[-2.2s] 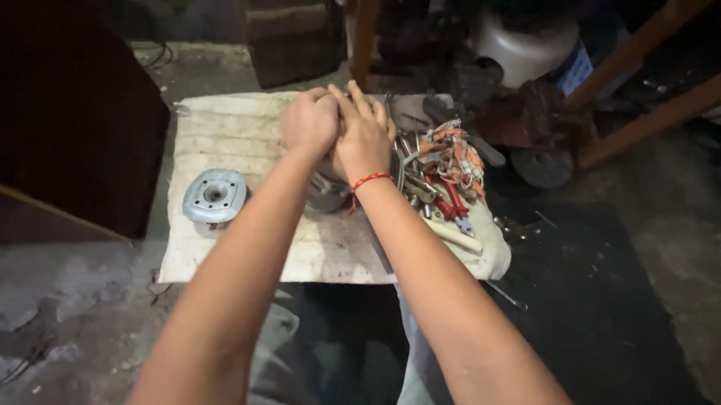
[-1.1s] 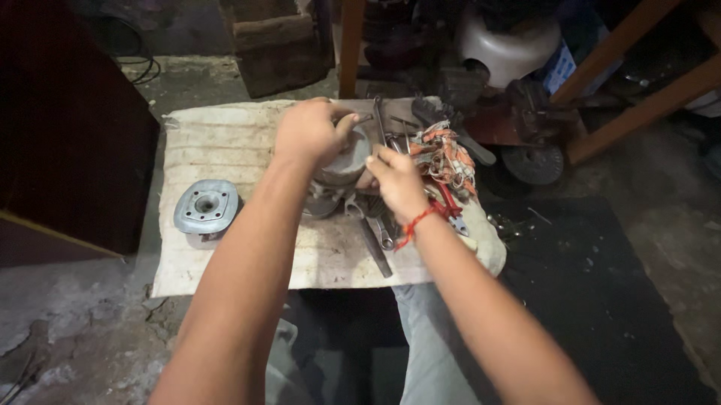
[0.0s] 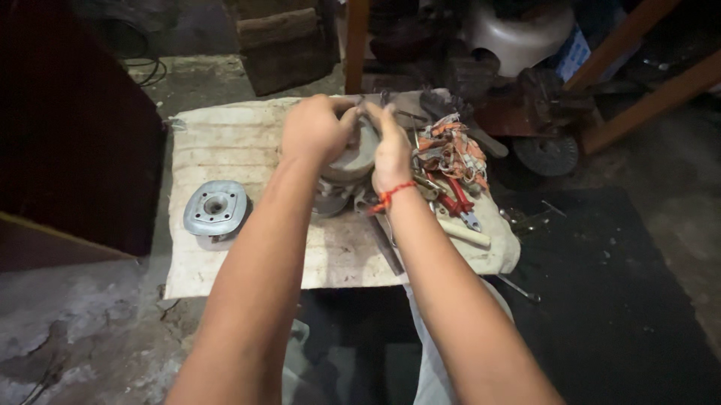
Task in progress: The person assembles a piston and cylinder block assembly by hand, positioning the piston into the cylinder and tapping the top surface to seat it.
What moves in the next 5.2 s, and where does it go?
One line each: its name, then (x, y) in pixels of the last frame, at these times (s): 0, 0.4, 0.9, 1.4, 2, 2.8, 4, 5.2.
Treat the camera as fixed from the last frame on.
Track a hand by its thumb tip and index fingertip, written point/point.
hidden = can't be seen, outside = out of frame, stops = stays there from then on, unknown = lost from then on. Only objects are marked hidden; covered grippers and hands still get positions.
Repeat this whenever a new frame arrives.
dark grey scrubbing brush: (456, 119) (456, 119) (456, 119) (456, 119) (456, 119) (456, 119) (456, 119) (492, 100)
small piece of brown sandpaper: hidden hidden hidden hidden (353, 168) (342, 174) (425, 142) (433, 159)
left hand: (357, 112)/(358, 106) (358, 110)/(356, 109) (360, 112)/(353, 106) (356, 108)/(350, 107) (352, 104)/(344, 106) (352, 108)/(342, 107) (348, 105)/(336, 106) (370, 114)/(355, 107)
right hand: (393, 107)/(365, 104) (265, 235)/(288, 184) (299, 255)/(286, 236) (272, 228)/(263, 209) (364, 170)/(357, 163) (328, 168)/(356, 134) (422, 143)/(426, 132) (497, 138)/(509, 116)

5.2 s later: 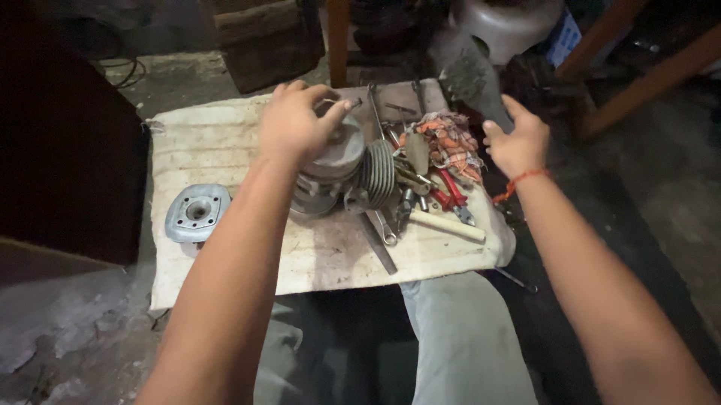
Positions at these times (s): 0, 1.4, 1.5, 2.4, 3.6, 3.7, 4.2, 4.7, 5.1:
dark grey scrubbing brush: (478, 85) (386, 114) (388, 125) (385, 132) (373, 111) (375, 108) (446, 172) (395, 156) (372, 114)
left hand: (347, 107)/(332, 100) (339, 98)/(304, 106) (339, 96)/(305, 103) (349, 176)/(331, 87) (347, 169)/(332, 97) (350, 167)/(332, 102) (347, 169)/(336, 98) (353, 171)/(330, 96) (352, 172)/(330, 104)
right hand: (485, 125)/(497, 101) (390, 163)/(403, 105) (387, 179)/(402, 98) (402, 177)/(400, 115) (394, 149)/(386, 97) (400, 149)/(389, 94) (494, 226)/(463, 150) (404, 201)/(408, 158) (386, 135)/(385, 116)

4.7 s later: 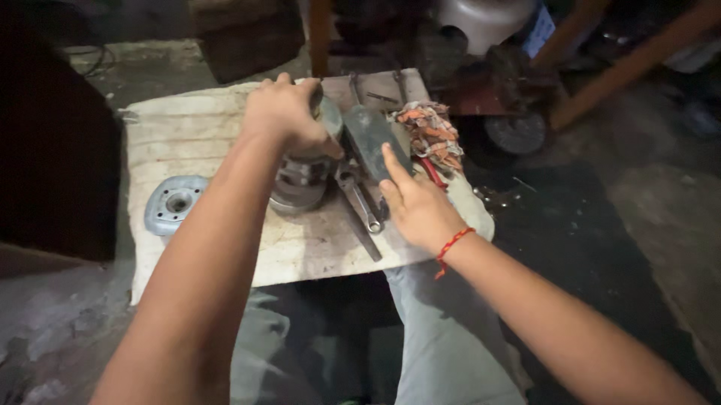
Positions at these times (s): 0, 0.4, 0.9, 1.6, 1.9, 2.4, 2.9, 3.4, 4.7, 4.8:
dark grey scrubbing brush: (377, 144) (354, 104) (372, 145) (378, 150) (351, 101) (364, 130) (380, 166) (354, 110) (362, 109) (366, 115)
left hand: (337, 160)/(312, 86) (335, 160)/(312, 93) (334, 156)/(304, 104) (334, 159)/(307, 102) (335, 156)/(306, 97) (329, 160)/(309, 93) (335, 161)/(312, 99) (340, 157)/(310, 98) (339, 100)/(297, 87) (337, 97)/(295, 90)
right hand: (387, 188)/(390, 147) (368, 125)/(367, 106) (373, 179)/(376, 141) (382, 190)/(385, 150) (359, 119)/(361, 94) (361, 154)/(365, 116) (384, 214)/(390, 168) (364, 131)/(367, 107) (359, 138)/(370, 98) (363, 147)/(374, 106)

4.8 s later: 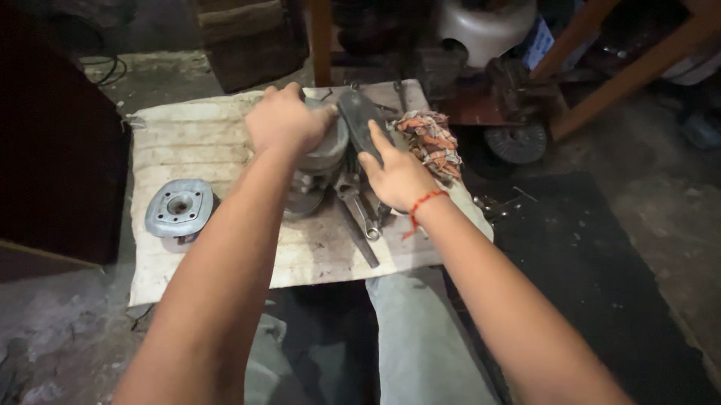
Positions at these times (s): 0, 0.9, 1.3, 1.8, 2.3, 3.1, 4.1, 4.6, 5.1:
dark grey scrubbing brush: (364, 126) (368, 125) (370, 134) (370, 130) (374, 159) (374, 164) (373, 167) (367, 136) (360, 111)
left hand: (337, 108)/(297, 101) (336, 110)/(300, 95) (332, 111)/(297, 98) (330, 111)/(298, 98) (318, 103)/(297, 100) (315, 94)/(296, 94) (329, 171)/(316, 101) (328, 167)/(317, 107) (332, 167)/(321, 99)
right hand: (361, 156)/(372, 117) (366, 163)/(375, 119) (362, 174)/(376, 127) (363, 174)/(374, 127) (368, 198)/(383, 149) (366, 205)/(385, 158) (368, 208)/(379, 159) (368, 181)/(378, 137) (358, 148)/(367, 105)

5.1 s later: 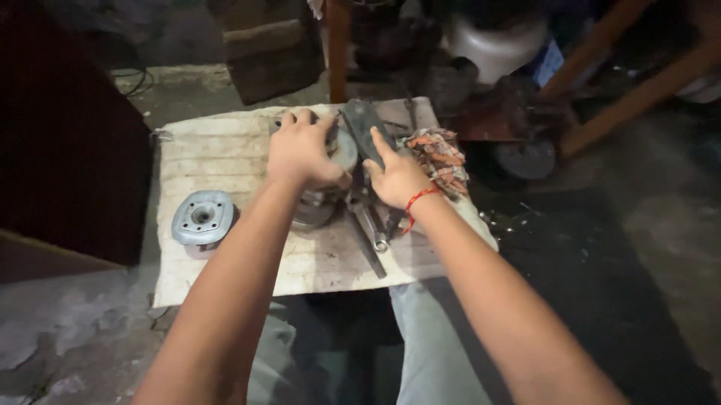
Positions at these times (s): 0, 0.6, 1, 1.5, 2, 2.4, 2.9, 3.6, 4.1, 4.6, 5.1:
dark grey scrubbing brush: (368, 133) (362, 140) (374, 191) (370, 158) (374, 150) (360, 129) (436, 190) (409, 144) (409, 141) (417, 138) (417, 138)
small piece of brown sandpaper: (402, 167) (402, 167) (402, 167) (402, 167) (402, 167) hidden hidden hidden hidden (398, 151) (355, 181)
right hand: (366, 167)/(375, 127) (365, 173)/(375, 133) (380, 236)/(387, 188) (370, 195)/(381, 154) (370, 189)/(382, 149) (361, 166)/(369, 129) (443, 243)/(455, 191) (420, 162)/(424, 153) (418, 173)/(423, 165) (411, 152)/(410, 145) (377, 185)/(368, 173)

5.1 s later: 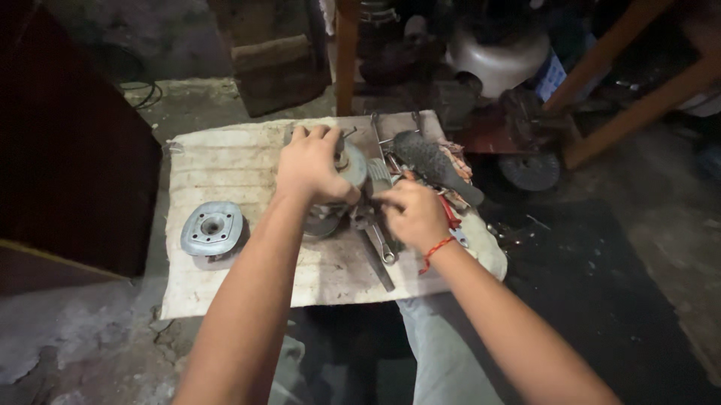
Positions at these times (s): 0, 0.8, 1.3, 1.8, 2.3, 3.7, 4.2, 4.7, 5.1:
small piece of brown sandpaper: (367, 196) (379, 149) (343, 145) (343, 139) (359, 173) hidden hidden hidden hidden
left hand: (350, 197)/(335, 133) (349, 197)/(336, 129) (347, 192)/(338, 120) (342, 188)/(334, 120) (343, 183)/(333, 117) (344, 195)/(327, 125) (348, 188)/(340, 129) (326, 139)/(330, 132) (323, 134)/(333, 132)
right hand: (388, 199)/(379, 187) (383, 160)/(377, 149) (354, 151)/(340, 137) (351, 155)/(339, 145) (357, 181)/(351, 164) (336, 215)/(350, 156) (373, 227)/(347, 179) (391, 230)/(347, 184) (365, 231)/(325, 183)

